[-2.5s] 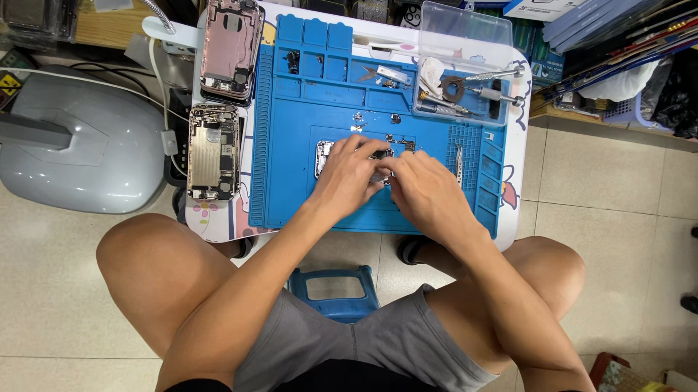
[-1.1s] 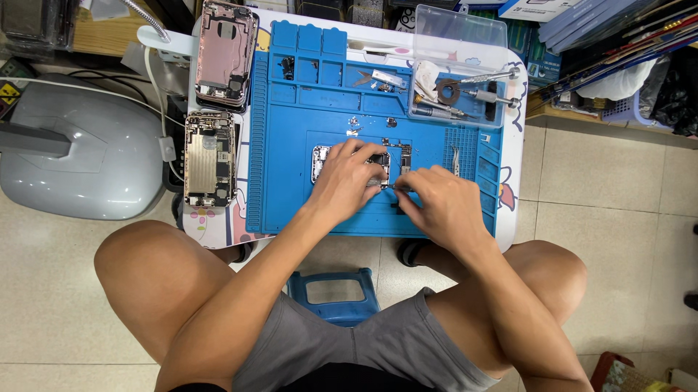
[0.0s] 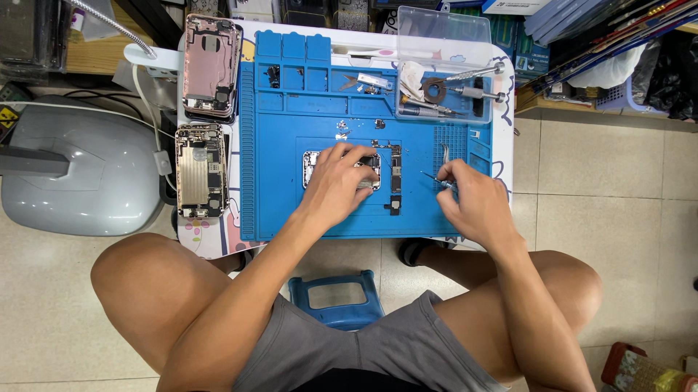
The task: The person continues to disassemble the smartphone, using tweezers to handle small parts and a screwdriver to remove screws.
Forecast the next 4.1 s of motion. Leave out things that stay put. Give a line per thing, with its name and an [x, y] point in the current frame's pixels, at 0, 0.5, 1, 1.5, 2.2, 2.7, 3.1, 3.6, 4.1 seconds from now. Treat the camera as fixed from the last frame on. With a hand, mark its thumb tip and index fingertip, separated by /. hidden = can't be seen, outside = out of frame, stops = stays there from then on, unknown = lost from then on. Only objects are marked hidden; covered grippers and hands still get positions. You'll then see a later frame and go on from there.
blue precision screwdriver: [443, 182] [439, 176] [437, 173] [433, 172] hidden hidden hidden hidden hidden
right hand: [445, 191]/[442, 179] [433, 177]/[434, 170] [433, 174]/[433, 168] [432, 173]/[426, 166] [435, 173]/[425, 167] [439, 177]/[429, 170] [431, 178]/[417, 168] [428, 181]/[414, 170] [426, 183]/[416, 175]

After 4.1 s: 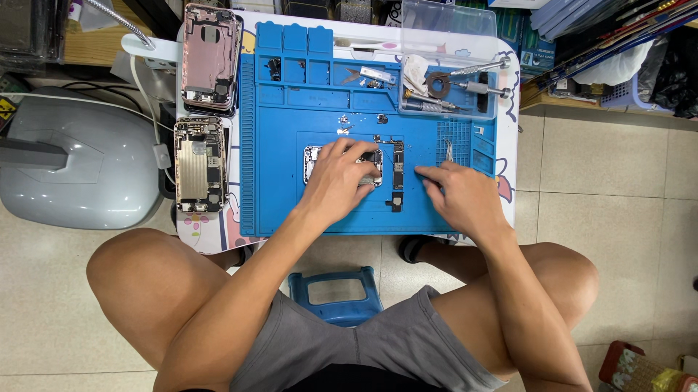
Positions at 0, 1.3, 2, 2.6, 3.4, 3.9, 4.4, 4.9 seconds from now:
blue precision screwdriver: hidden [476, 102] [459, 91] [469, 94] [482, 99] [487, 107] stops
curved metal tweezers: [449, 151] [449, 151] [449, 151] [449, 151] [449, 151] [454, 170] [481, 170] [489, 178]
right hand: [428, 180]/[418, 172] [468, 100]/[464, 96] [463, 93]/[453, 88] [460, 96]/[453, 87] [477, 105]/[476, 91] [450, 168]/[458, 168] [463, 174]/[469, 155] [453, 165]/[449, 163]

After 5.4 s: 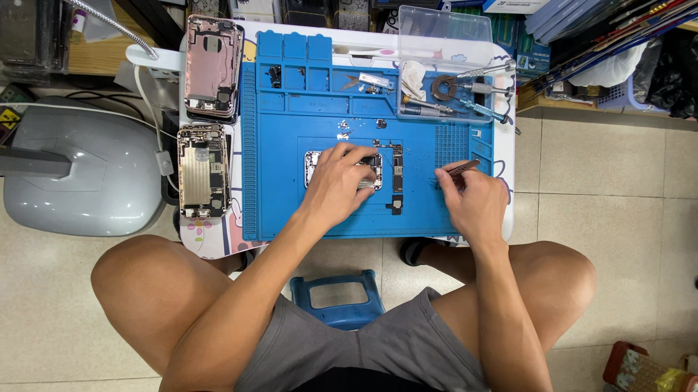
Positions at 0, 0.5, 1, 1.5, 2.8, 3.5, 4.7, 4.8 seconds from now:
curved metal tweezers: [458, 169] [456, 171] [452, 171] [452, 171] [373, 219] [339, 221] [463, 187] [464, 188]
left hand: [368, 191]/[370, 181] [368, 191]/[371, 181] [369, 191]/[371, 181] [369, 191]/[372, 181] [339, 191]/[347, 175] stops
right hand: [441, 171]/[443, 178] [439, 164]/[436, 170] [433, 165]/[433, 169] [435, 165]/[433, 170] [350, 217]/[348, 217] [318, 214]/[317, 217] [451, 172]/[445, 179] [452, 173]/[448, 178]

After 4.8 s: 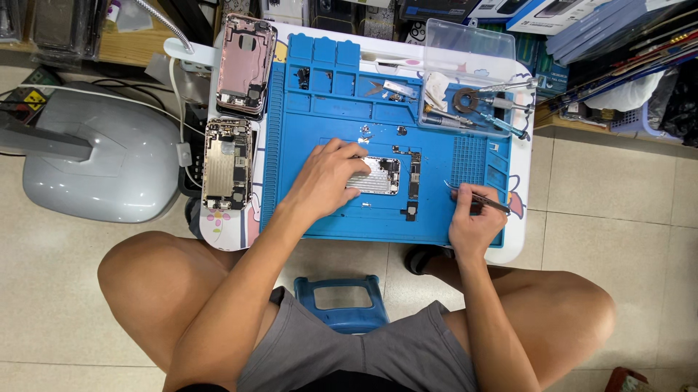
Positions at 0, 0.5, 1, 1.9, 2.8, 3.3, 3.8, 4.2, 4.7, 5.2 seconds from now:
curved metal tweezers: [479, 198] [468, 186] [466, 185] [463, 185] [462, 185] [464, 186] [408, 220] [362, 226] [357, 225] [369, 231]
right hand: [468, 183]/[463, 188] [455, 170]/[452, 174] [455, 170]/[453, 173] [451, 170]/[447, 174] [449, 171]/[446, 174] [448, 171]/[445, 175] [381, 210]/[382, 212] [342, 221]/[341, 217] [340, 216]/[339, 216] [345, 221]/[345, 220]

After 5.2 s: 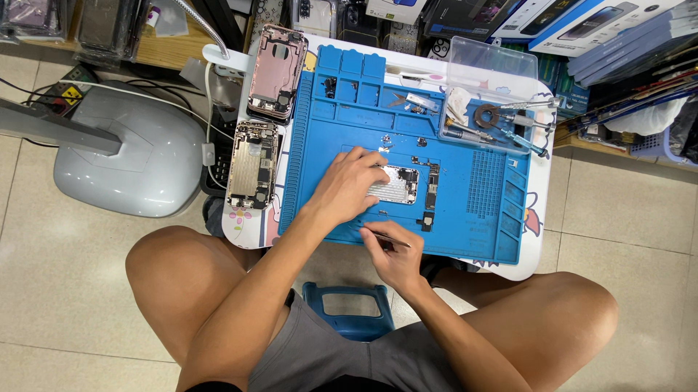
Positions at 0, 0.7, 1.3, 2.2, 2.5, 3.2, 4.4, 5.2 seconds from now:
curved metal tweezers: [385, 237] [461, 197] [433, 202] [432, 202] [432, 203] [435, 204] [423, 195] [452, 150]
left hand: [373, 202]/[383, 184] [391, 203]/[397, 176] [391, 205]/[401, 169] [393, 205]/[402, 168] [394, 205]/[403, 168] [393, 205]/[399, 169] stops
right hand: [362, 227]/[362, 225] [463, 195]/[460, 191] [425, 198]/[422, 198] [426, 200]/[420, 199] [425, 202]/[420, 200] [424, 201]/[421, 195] [419, 191]/[414, 189] [439, 145]/[436, 141]

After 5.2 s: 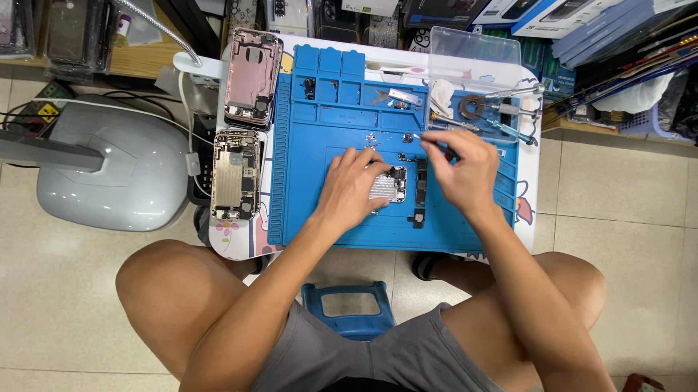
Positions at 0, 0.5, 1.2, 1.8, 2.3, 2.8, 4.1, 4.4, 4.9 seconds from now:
curved metal tweezers: [438, 146] [409, 116] [418, 120] [433, 182] [431, 186] [430, 188] [440, 176] [448, 180] [449, 178]
small black phone component with flex cable: [397, 173] [397, 173] [397, 173] [397, 173] [397, 173] [399, 174] [406, 164] [413, 164] [416, 170]
left hand: [383, 204]/[387, 171] [384, 204]/[387, 171] [389, 197]/[387, 171] [389, 172]/[385, 173] [389, 167]/[386, 170] [393, 166]/[391, 171] [398, 162]/[395, 150] [402, 168]/[398, 156] [409, 176]/[409, 160]
right hand: [424, 141]/[421, 137] [406, 117]/[399, 114] [410, 120]/[408, 113] [424, 182]/[423, 177] [422, 186]/[422, 181] [423, 189]/[421, 182] [417, 181]/[418, 177] [424, 173]/[426, 176] [425, 176]/[425, 183]

